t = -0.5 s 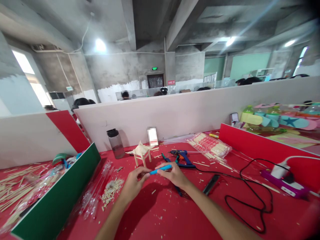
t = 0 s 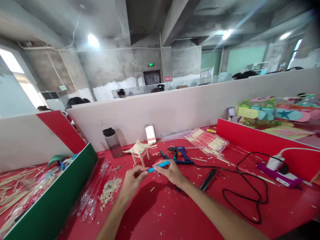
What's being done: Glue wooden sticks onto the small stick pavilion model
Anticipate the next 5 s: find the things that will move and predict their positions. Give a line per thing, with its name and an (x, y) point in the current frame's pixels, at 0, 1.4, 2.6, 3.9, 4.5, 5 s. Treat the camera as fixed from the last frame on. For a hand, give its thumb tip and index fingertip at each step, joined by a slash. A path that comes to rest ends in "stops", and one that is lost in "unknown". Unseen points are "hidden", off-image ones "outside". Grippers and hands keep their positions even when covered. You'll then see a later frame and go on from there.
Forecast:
light blue marker pen: (158, 167) (157, 179) (150, 184) stops
large blue-handled cutters: (178, 188) (178, 188) (170, 168) (157, 175) (156, 174) (152, 176)
short wooden stick: (146, 172) hidden (146, 168) (141, 166) (140, 165) hidden
left hand: (149, 171)/(149, 173) (150, 176)/(151, 180) (148, 170)/(145, 177) (144, 166)/(143, 172) (141, 167)/(139, 165) (139, 172)/(142, 168)
right hand: (155, 167)/(154, 168) (154, 174)/(152, 175) (168, 171)/(172, 159) (152, 174)/(150, 178) (152, 175)/(150, 175) (152, 177)/(153, 185)

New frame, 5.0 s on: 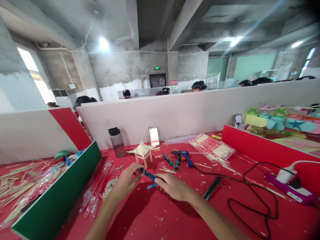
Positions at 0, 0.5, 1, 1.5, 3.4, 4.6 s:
large blue-handled cutters: (155, 178) (154, 178) (155, 179) (153, 180) (160, 184) (178, 167)
short wooden stick: hidden hidden hidden hidden (139, 161) (149, 176)
left hand: (142, 173)/(146, 169) (142, 174)/(145, 169) (141, 174)/(145, 170) (142, 176)/(146, 169) (143, 168)/(143, 171) (149, 174)/(149, 178)
right hand: (155, 179)/(155, 187) (155, 179)/(157, 189) (155, 180)/(156, 189) (155, 180)/(158, 191) (158, 172)/(155, 187) (160, 174)/(158, 169)

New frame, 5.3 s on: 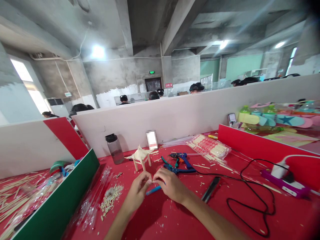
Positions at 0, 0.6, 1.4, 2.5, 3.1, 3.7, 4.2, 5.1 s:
short wooden stick: (151, 181) (152, 183) (144, 178) (151, 183) (151, 186) (152, 183) (151, 173) (146, 161)
left hand: (153, 179)/(151, 184) (153, 182)/(151, 186) (147, 178)/(145, 185) (152, 183)/(150, 186) (151, 184)/(150, 190) (134, 168)/(133, 172) (138, 150)/(139, 148) (133, 153)/(136, 152)
right hand: (153, 180)/(153, 183) (154, 182)/(154, 184) (156, 180)/(155, 182) (154, 184)/(154, 185) (154, 187)/(153, 188) (154, 183)/(154, 184) (153, 173)/(153, 174) (148, 162)/(148, 163)

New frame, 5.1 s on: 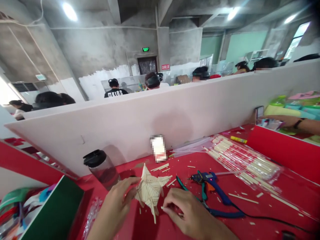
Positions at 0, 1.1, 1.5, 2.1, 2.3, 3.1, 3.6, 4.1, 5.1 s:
short wooden stick: (162, 208) outside outside outside outside outside outside stops
wooden stick pavilion model: (150, 189) (169, 227) stops
left hand: (134, 187)/(140, 182) (157, 200)/(162, 200) (157, 203)/(162, 204) stops
right hand: (165, 209)/(166, 212) outside outside outside outside outside outside outside outside/(175, 237)

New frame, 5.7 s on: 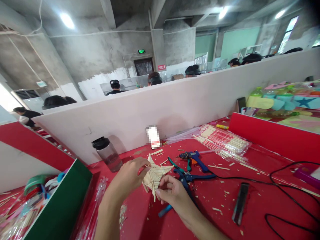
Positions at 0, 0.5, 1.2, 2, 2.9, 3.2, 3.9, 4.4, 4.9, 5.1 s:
short wooden stick: (155, 193) (156, 194) (154, 194) (154, 194) (155, 194) (154, 194) (150, 191) (155, 192) (160, 197) (160, 199)
wooden stick pavilion model: (154, 176) (154, 176) (154, 176) (154, 176) (153, 176) (153, 176) (152, 174) (146, 165) (146, 169) (146, 169)
left hand: (148, 167)/(151, 169) (148, 166)/(151, 169) (147, 166)/(151, 168) (147, 167)/(150, 169) (147, 167)/(150, 169) (147, 166)/(150, 169) (144, 166)/(147, 169) (135, 161)/(138, 157) (161, 200)/(162, 197) (162, 202)/(162, 200)
right hand: (155, 191)/(161, 187) (156, 191)/(163, 187) (155, 191)/(162, 187) (154, 190)/(162, 186) (155, 190)/(163, 187) (154, 190)/(163, 187) (149, 188)/(158, 185) (154, 193)/(161, 187) (160, 199)/(165, 189) (162, 200)/(165, 190)

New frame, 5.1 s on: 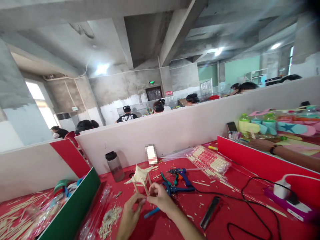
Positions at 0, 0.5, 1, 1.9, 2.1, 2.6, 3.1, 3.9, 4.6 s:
short wooden stick: (146, 198) (142, 197) (141, 193) (138, 167) (138, 167) (143, 166) stops
blue hot glue gun: (182, 173) (182, 173) (182, 172) (169, 178) (166, 181) (162, 188) stops
left hand: (146, 199)/(147, 201) (147, 198)/(147, 203) (146, 197)/(146, 200) (140, 165)/(139, 168) (140, 165)/(140, 168) (143, 164)/(142, 166) stops
right hand: (147, 199)/(151, 193) (165, 184)/(165, 181) (182, 175)/(184, 175) (165, 182)/(163, 181) (161, 184)/(160, 182) (157, 189)/(162, 194) (157, 188)/(160, 194) (158, 188)/(161, 192) (158, 187)/(161, 191)

